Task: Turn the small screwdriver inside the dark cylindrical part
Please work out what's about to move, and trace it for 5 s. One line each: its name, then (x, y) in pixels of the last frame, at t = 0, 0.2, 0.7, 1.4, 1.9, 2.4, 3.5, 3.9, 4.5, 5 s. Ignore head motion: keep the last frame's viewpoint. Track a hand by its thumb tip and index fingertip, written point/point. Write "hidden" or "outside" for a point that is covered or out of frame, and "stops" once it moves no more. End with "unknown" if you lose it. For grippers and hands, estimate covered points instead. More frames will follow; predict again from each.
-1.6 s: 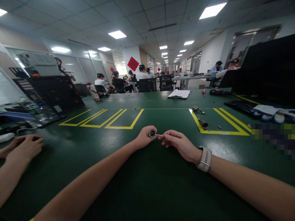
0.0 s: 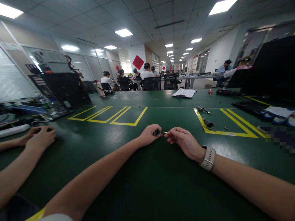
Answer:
small purple-handled screwdriver: (170, 133) (170, 135) (170, 135) (171, 135) (174, 137) (173, 138) (174, 139) (172, 141) (173, 136) (173, 137)
right hand: (172, 132)/(169, 134) (171, 134)/(168, 136) (172, 132)/(170, 135) (173, 132)/(171, 136) (173, 132)/(173, 140) (169, 135)/(170, 142) (169, 138)/(167, 141) (166, 141)/(166, 145) (169, 136)/(169, 140) (168, 136)/(168, 140)

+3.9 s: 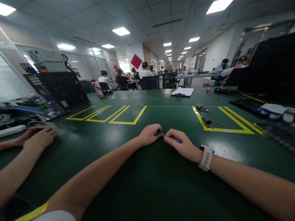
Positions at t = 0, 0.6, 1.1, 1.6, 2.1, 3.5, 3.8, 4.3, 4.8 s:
small purple-handled screwdriver: (171, 138) (172, 134) (172, 134) (171, 131) (172, 132) (170, 136) (169, 137) (170, 136) (171, 132)
right hand: (165, 138)/(165, 142) (169, 133)/(168, 137) (168, 133)/(168, 137) (171, 129)/(170, 133) (172, 129)/(173, 134) (165, 138)/(163, 139) (164, 140)/(163, 142) (165, 138)/(164, 140) (170, 131)/(169, 134)

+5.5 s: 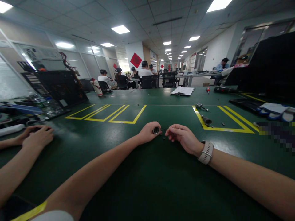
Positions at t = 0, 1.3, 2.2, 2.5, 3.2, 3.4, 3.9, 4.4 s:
dark cylindrical metal part: (156, 130) (156, 130) (156, 129) (156, 128) (156, 131) (158, 133) (161, 136) (163, 138)
small purple-handled screwdriver: (171, 130) (171, 131) (172, 130) (175, 132) (179, 130) stops
left hand: (162, 132)/(159, 132) (158, 131)/(158, 132) (159, 131)/(158, 131) (160, 130)/(158, 130) (162, 136)/(162, 134) (165, 138)/(163, 135) (167, 140)/(166, 138) (172, 149)/(165, 139)
right hand: (170, 129)/(169, 132) (168, 130)/(166, 135) (173, 127)/(173, 132) (172, 128)/(173, 134) (176, 125)/(178, 131) stops

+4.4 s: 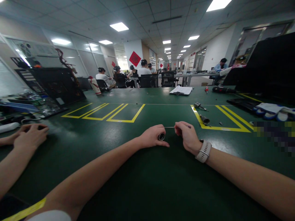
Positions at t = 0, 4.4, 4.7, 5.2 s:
dark cylindrical metal part: (161, 137) hidden hidden (155, 140)
small purple-handled screwdriver: (177, 127) (165, 132) (165, 135) (168, 144)
left hand: (170, 148)/(164, 138) (172, 154)/(171, 150) (158, 145)/(160, 140) (153, 145)/(155, 138)
right hand: (175, 123)/(176, 129) (164, 139)/(161, 135) (164, 139)/(162, 137) (169, 148)/(163, 146)

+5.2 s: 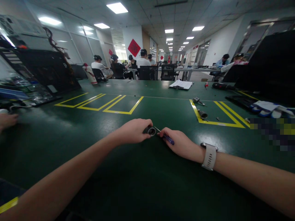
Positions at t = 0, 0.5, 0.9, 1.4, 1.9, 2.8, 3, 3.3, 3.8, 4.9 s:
dark cylindrical metal part: (152, 131) (155, 126) (152, 119) (158, 132) (161, 139) (163, 147) (164, 148) (164, 148) (163, 149) (163, 143)
small purple-handled screwdriver: (165, 136) (168, 176) (186, 153) (185, 155) (189, 169) (186, 178) (186, 177) (186, 178) (184, 178) (185, 169)
tiny dark ring washer: hidden hidden (166, 171) (169, 169) (167, 159) hidden hidden hidden hidden hidden
left hand: (150, 137)/(152, 130) (156, 133)/(156, 124) (157, 125)/(156, 118) (161, 138)/(160, 124) (164, 146)/(165, 132) (166, 149)/(168, 139) (167, 150)/(169, 140) (166, 150)/(169, 141) (166, 149)/(170, 141) (165, 146)/(166, 136)
right hand: (165, 140)/(160, 137) (177, 189)/(159, 185) (180, 149)/(178, 156) (178, 151)/(180, 159) (183, 170)/(179, 173) (178, 175)/(176, 174) (178, 174)/(176, 173) (177, 174)/(176, 174) (177, 176)/(174, 175) (181, 169)/(180, 176)

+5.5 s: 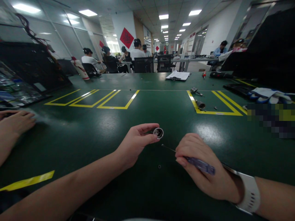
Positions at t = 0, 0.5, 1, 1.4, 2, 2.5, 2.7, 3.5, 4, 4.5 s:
dark cylindrical metal part: (158, 133) (160, 139) (159, 140) (159, 139) (159, 140) (157, 137) (157, 133) (159, 134) (160, 136) (158, 140)
small purple-handled screwdriver: (185, 158) (182, 158) (181, 162) (181, 164) (180, 166) (186, 162) (184, 160) (183, 149) (183, 153) (182, 159)
tiny dark ring washer: (159, 166) (159, 166) (159, 166) (159, 166) (159, 166) (159, 166) (159, 166) (162, 153) hidden hidden
left hand: (161, 137)/(160, 125) (164, 141)/(163, 131) (164, 141)/(163, 132) (163, 140)/(162, 131) (163, 142)/(163, 132) (162, 139)/(160, 130) (161, 137)/(159, 127) (162, 138)/(160, 128) (162, 139)/(162, 129) (162, 139)/(162, 132)
right hand: (180, 160)/(175, 162) (176, 159)/(173, 160) (174, 163)/(171, 162) (173, 165)/(170, 163) (173, 166)/(170, 164) (182, 163)/(178, 169) (180, 161)/(177, 169) (179, 147)/(178, 154) (179, 156)/(171, 153) (177, 161)/(172, 164)

